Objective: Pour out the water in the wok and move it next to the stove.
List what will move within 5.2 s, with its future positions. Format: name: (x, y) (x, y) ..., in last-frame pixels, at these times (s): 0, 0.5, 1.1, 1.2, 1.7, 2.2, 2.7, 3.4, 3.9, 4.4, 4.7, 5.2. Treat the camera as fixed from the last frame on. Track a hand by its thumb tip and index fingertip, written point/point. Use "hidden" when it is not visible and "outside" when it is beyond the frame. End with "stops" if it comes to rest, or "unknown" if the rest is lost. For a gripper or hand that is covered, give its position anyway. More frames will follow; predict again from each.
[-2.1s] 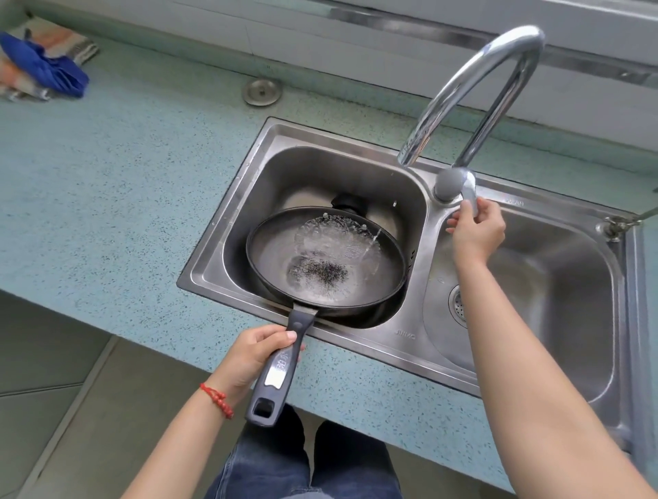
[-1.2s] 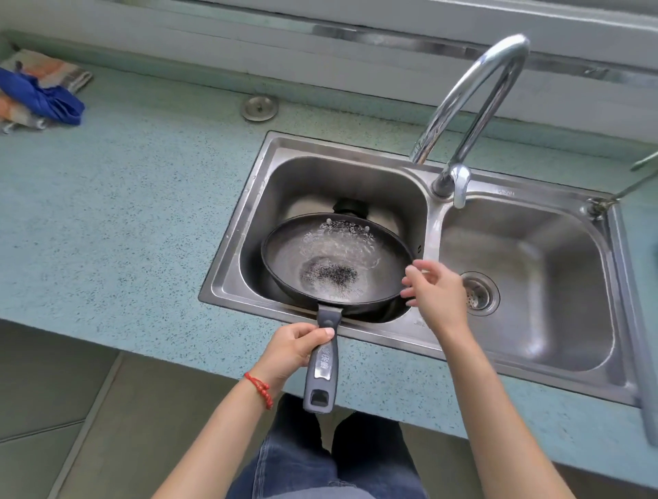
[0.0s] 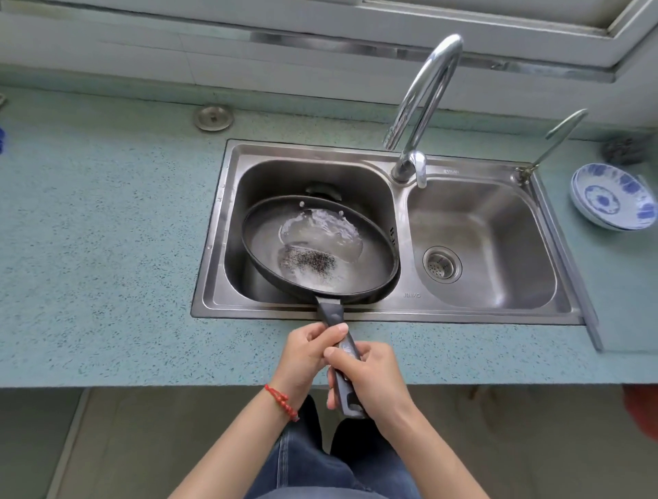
black wok with long handle: (320, 249) (327, 240) (341, 228) (341, 232) (327, 206) (340, 173) (347, 181) (347, 203) (343, 195) (338, 181) (318, 169) (290, 197)
left hand: (353, 326)/(345, 338) (372, 338)/(370, 351) (396, 349)/(391, 361) (397, 345)/(396, 349) (395, 329)/(389, 335) (388, 325)/(375, 329) (392, 328)/(371, 336) (387, 328)/(374, 334) (386, 323)/(375, 329) (388, 317)/(374, 327) (386, 311)/(379, 327) (367, 314)/(380, 332)
right hand: (326, 355)/(332, 375) (345, 379)/(349, 395) (384, 416)/(381, 417) (389, 417)/(382, 410) (390, 408)/(388, 400) (372, 389)/(366, 389) (378, 404)/(378, 410) (378, 407)/(380, 415) (374, 402)/(379, 410) (377, 390)/(380, 399) (376, 388)/(363, 377) (361, 388)/(367, 342)

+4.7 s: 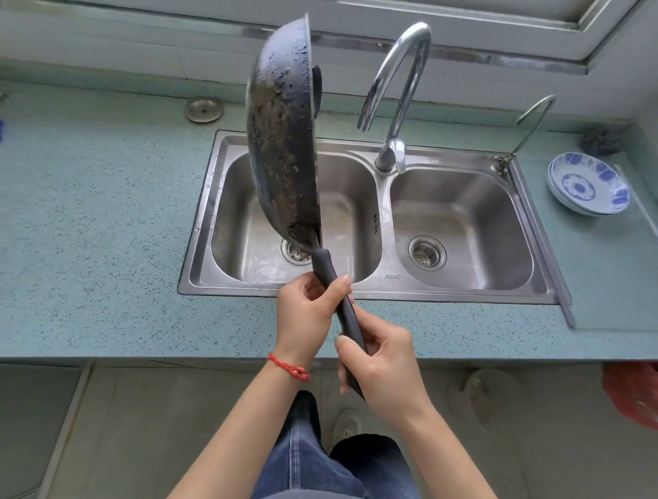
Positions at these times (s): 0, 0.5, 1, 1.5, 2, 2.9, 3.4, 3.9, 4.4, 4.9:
black wok with long handle: (285, 139) (261, 166) (251, 178) (231, 167) (219, 218) hidden hidden hidden hidden hidden
left hand: (352, 274)/(346, 290) (337, 280)/(346, 293) (316, 270)/(323, 281) (299, 264)/(304, 279) (314, 294)/(328, 309) outside unknown
right hand: (340, 341)/(329, 332) (326, 342)/(334, 302) (301, 318)/(299, 332) (283, 316)/(292, 327) (326, 353)/(341, 366) outside unknown

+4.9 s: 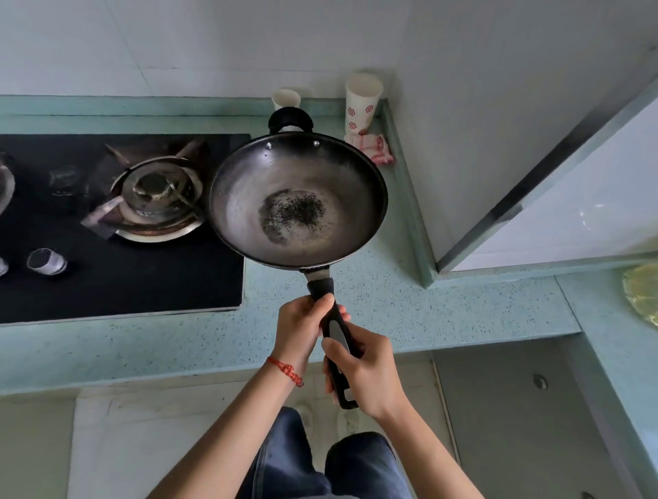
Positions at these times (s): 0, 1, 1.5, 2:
black wok with long handle: (298, 201) (307, 178) stops
left hand: (332, 296)/(339, 306) (347, 267)/(354, 273) (373, 255)/(378, 270) (383, 249)/(388, 263)
right hand: (328, 340)/(336, 360) (348, 299)/(354, 307) (384, 286)/(377, 283) (398, 276)/(392, 276)

